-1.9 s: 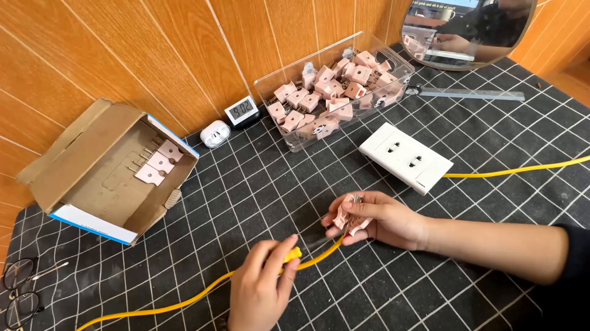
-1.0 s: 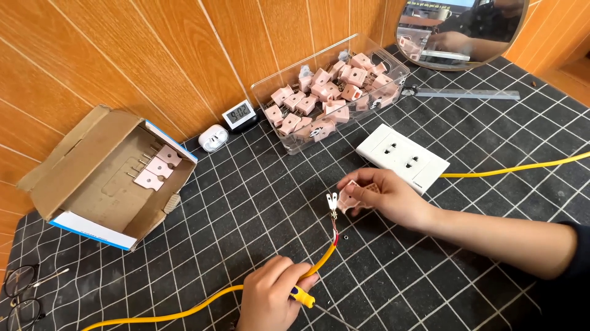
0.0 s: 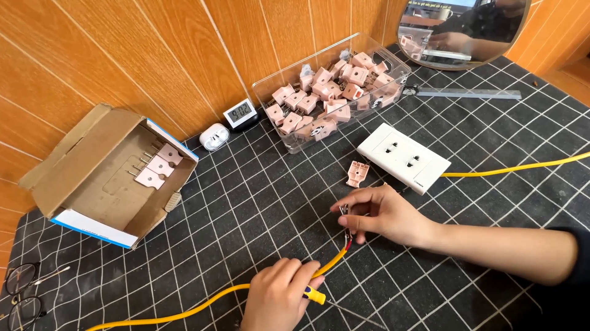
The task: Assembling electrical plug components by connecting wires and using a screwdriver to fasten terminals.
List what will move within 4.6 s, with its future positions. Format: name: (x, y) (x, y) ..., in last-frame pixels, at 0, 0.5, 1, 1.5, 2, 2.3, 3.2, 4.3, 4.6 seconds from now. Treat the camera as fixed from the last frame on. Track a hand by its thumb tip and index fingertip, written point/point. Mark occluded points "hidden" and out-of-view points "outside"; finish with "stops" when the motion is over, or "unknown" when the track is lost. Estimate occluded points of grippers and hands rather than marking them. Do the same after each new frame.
yellow-handled screwdriver: (318, 297) (289, 251) (288, 251) (290, 257) (287, 256) (287, 259) (312, 278) (304, 268) (289, 257)
metal plug prong: (343, 212) (339, 201) (337, 207) (341, 210) (341, 216) (341, 214) (338, 214) (318, 196) (318, 196)
metal plug prong: (348, 211) (342, 196) (344, 205) (344, 209) (345, 213) stops
left hand: (319, 274)/(315, 270) (292, 258)/(287, 241) (288, 257)/(287, 240) (280, 266)/(287, 249) (288, 263)/(287, 248) (278, 258)/(285, 247) (304, 273)/(305, 267) (311, 278)/(302, 251) (292, 263)/(287, 246)
right hand: (340, 224)/(331, 213) (347, 211)/(343, 194) (347, 213)/(339, 209) (347, 220)/(344, 215) (346, 222)/(343, 215) (345, 223)/(342, 219) (345, 218)/(344, 215) (344, 216)/(335, 219) (345, 216)/(338, 218)

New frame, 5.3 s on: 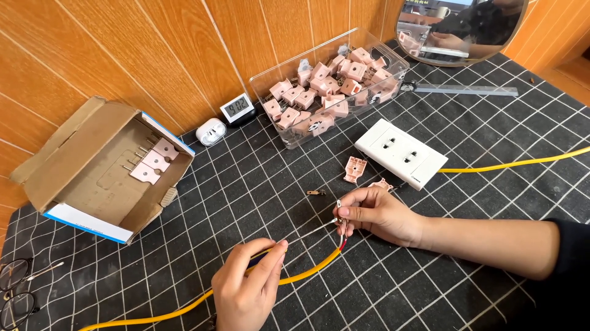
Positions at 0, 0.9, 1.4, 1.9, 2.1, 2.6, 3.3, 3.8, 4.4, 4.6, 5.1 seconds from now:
yellow-handled screwdriver: (281, 246) (284, 250) (283, 255) (280, 247) (299, 272) (300, 273) (280, 260) (317, 322) (300, 304) (299, 304) (299, 316)
yellow cable with stripped end: (206, 295) (208, 296) (210, 295) (211, 294) (213, 292) (212, 286) (171, 257) stops
pink plug shell base half: (381, 186) (381, 186) (381, 186) (381, 186) (381, 186) (381, 186) (381, 186) (381, 186) (369, 212) (364, 221) (352, 248)
metal plug prong: (339, 212) (339, 216) (338, 217) (337, 214) (338, 211) (341, 210) (343, 209) (339, 287) (318, 262) (318, 262) (326, 269)
left hand: (280, 251)/(285, 242) (277, 259)/(283, 243) (274, 255)/(278, 239) (271, 249)/(277, 236) (319, 279)/(300, 260) (305, 264)/(296, 262) (286, 245)/(268, 217) (327, 284)/(336, 268) (308, 267)/(309, 258) (308, 266)/(309, 259) (314, 273)/(317, 267)
right hand: (342, 214)/(336, 214) (340, 221)/(336, 224) (339, 222)/(336, 225) (338, 218)/(334, 220) (340, 215)/(335, 216) (343, 207)/(341, 212) (342, 206)/(348, 213) (337, 287)/(333, 286) (381, 202)/(359, 186) (379, 202)/(367, 199) (340, 267)/(322, 244)

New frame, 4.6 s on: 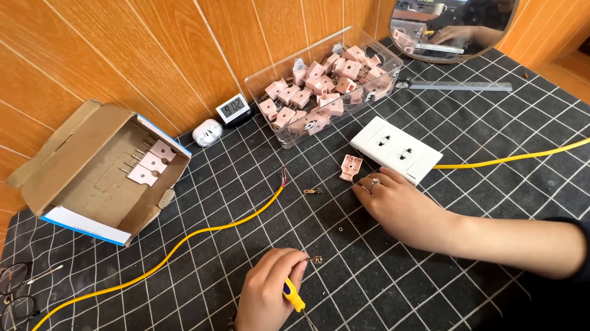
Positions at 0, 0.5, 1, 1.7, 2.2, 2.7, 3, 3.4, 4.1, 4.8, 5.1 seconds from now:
yellow-handled screwdriver: (296, 302) (295, 313) (300, 316) (307, 318) (308, 317) (285, 250) (295, 260) (301, 263) (304, 262) (298, 257) (302, 258)
pink plug shell base half: (358, 219) (345, 244) (342, 263) (342, 267) (343, 263) (347, 213) stops
metal plug prong: (314, 259) (321, 266) (324, 267) (331, 270) (329, 267) (330, 210) stops
left hand: (304, 264)/(305, 256) (310, 270)/(312, 264) (314, 271)/(317, 265) (309, 272)/(322, 270) (318, 272)/(319, 267) (287, 259)/(284, 239) (299, 266)/(292, 252) (304, 268)/(300, 256) (308, 272)/(299, 256) (301, 266)/(296, 250) (305, 269)/(297, 250)
right hand: (374, 199)/(362, 196) (336, 264)/(318, 242) (336, 288)/(339, 286) (330, 287)/(346, 289) (331, 280)/(343, 282) (332, 222)/(330, 220) (335, 217)/(326, 210) (333, 217)/(324, 209) (333, 219)/(326, 215) (334, 220)/(343, 225) (333, 218)/(328, 216)

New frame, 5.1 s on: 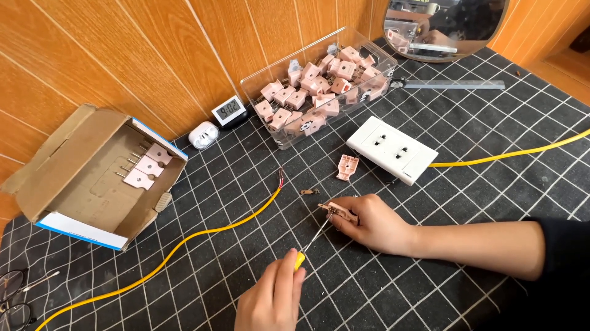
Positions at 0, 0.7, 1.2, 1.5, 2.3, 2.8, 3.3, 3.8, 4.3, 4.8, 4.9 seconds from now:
yellow-handled screwdriver: (300, 259) (299, 260) (270, 242) (272, 248) (280, 279) (290, 292) (298, 285) (294, 292) (299, 318) (307, 311) (307, 311)
pink plug shell base half: (342, 212) (343, 212) (341, 188) (335, 194) (337, 219) (343, 209) (339, 217) (337, 230) (337, 265) stops
metal plug prong: (309, 191) (309, 191) (309, 191) (308, 194) (306, 258) (306, 258) (304, 254) (313, 260) (324, 271) stops
metal plug prong: (326, 208) (326, 208) (335, 178) (328, 182) (333, 206) (338, 199) (332, 205) (324, 218) (317, 259) stops
left hand: (303, 271)/(295, 252) (298, 268)/(308, 258) (277, 250)/(273, 233) (283, 253)/(279, 240) (286, 253)/(291, 235) (286, 275)/(293, 293) (311, 265)/(299, 262) (305, 267)/(300, 268) (311, 276)/(318, 270) (295, 276)/(316, 270) (295, 276)/(316, 270)
right hand: (330, 219)/(326, 217) (330, 219)/(328, 220) (335, 186)/(314, 187) (335, 191)/(321, 195) (336, 218)/(316, 227) (338, 207)/(331, 224) (334, 215)/(322, 230) (333, 224)/(318, 242) (328, 263)/(338, 281) (334, 275)/(328, 285) (333, 274)/(328, 285)

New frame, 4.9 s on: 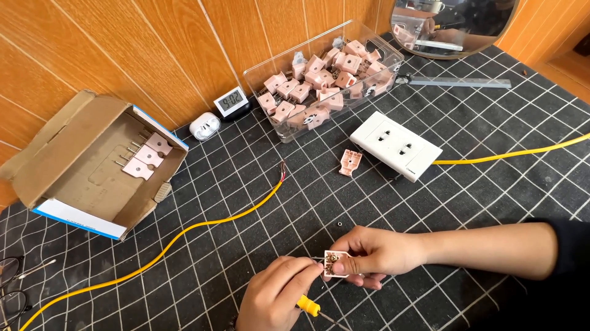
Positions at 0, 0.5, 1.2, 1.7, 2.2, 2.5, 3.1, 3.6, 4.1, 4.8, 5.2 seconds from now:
yellow-handled screwdriver: (311, 307) (284, 247) (290, 254) (293, 252) (292, 254) (295, 253) (281, 228) stops
pink plug shell cover half: (349, 162) (349, 162) (349, 162) (349, 162) (349, 162) (349, 162) (350, 161) (313, 213) (309, 254) (311, 257) (314, 258)
pink plug shell base half: (336, 263) (340, 204) (342, 203) (341, 205) (341, 205) (340, 204) (349, 173) (335, 239) (344, 202) (344, 231) (337, 231)
metal plug prong: (326, 268) (329, 202) (329, 199) (327, 199) (327, 200) (326, 200) (340, 170) (321, 244) (330, 204) (329, 228) (323, 226)
metal plug prong: (321, 257) (333, 195) (335, 196) (332, 197) (331, 197) (330, 197) (342, 164) (321, 236) (330, 196) (332, 218) (326, 217)
left hand: (298, 271)/(318, 266) (288, 260)/(279, 239) (290, 259)/(285, 246) (282, 267)/(303, 249) (293, 264)/(283, 237) (300, 265)/(293, 245) (270, 251)/(282, 229) (302, 259)/(302, 237) (323, 268)/(311, 263) (318, 266)/(304, 239) (321, 274)/(309, 237)
right hand: (335, 270)/(330, 281) (335, 210)/(337, 223) (335, 211)/(343, 228) (334, 213)/(344, 228) (333, 213)/(345, 228) (334, 213)/(344, 229) (352, 180)/(359, 184) (335, 247)/(313, 233) (342, 203)/(321, 211) (344, 235)/(328, 248) (337, 235)/(318, 241)

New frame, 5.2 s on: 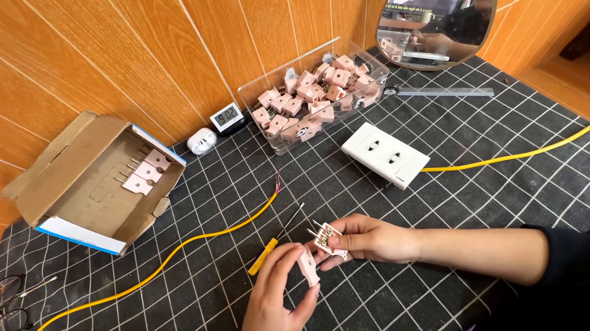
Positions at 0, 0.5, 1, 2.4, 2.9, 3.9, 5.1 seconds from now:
pink plug shell cover half: (308, 267) (308, 264) (317, 269) (323, 254) (333, 223) (332, 262) (332, 272)
pink plug shell base half: (330, 240) (327, 229) (316, 250) (327, 249) (337, 220) (335, 260) (335, 268)
metal plug prong: (315, 235) (316, 221) (306, 240) (306, 248) (317, 221) (318, 268) (318, 278)
metal plug prong: (319, 226) (324, 216) (315, 237) (313, 244) (320, 217) (319, 262) (320, 273)
left hand: (315, 282)/(302, 247) (315, 280)/(301, 246) (323, 287)/(309, 259) (334, 291)/(324, 262) (308, 271)/(311, 261) (295, 264)/(296, 262) (296, 266)/(299, 264)
right hand: (329, 243)/(312, 250) (325, 235)/(318, 242) (326, 251)/(310, 267) (325, 277)/(311, 268) (333, 234)/(334, 234) (340, 275)/(322, 244) (339, 282)/(334, 276)

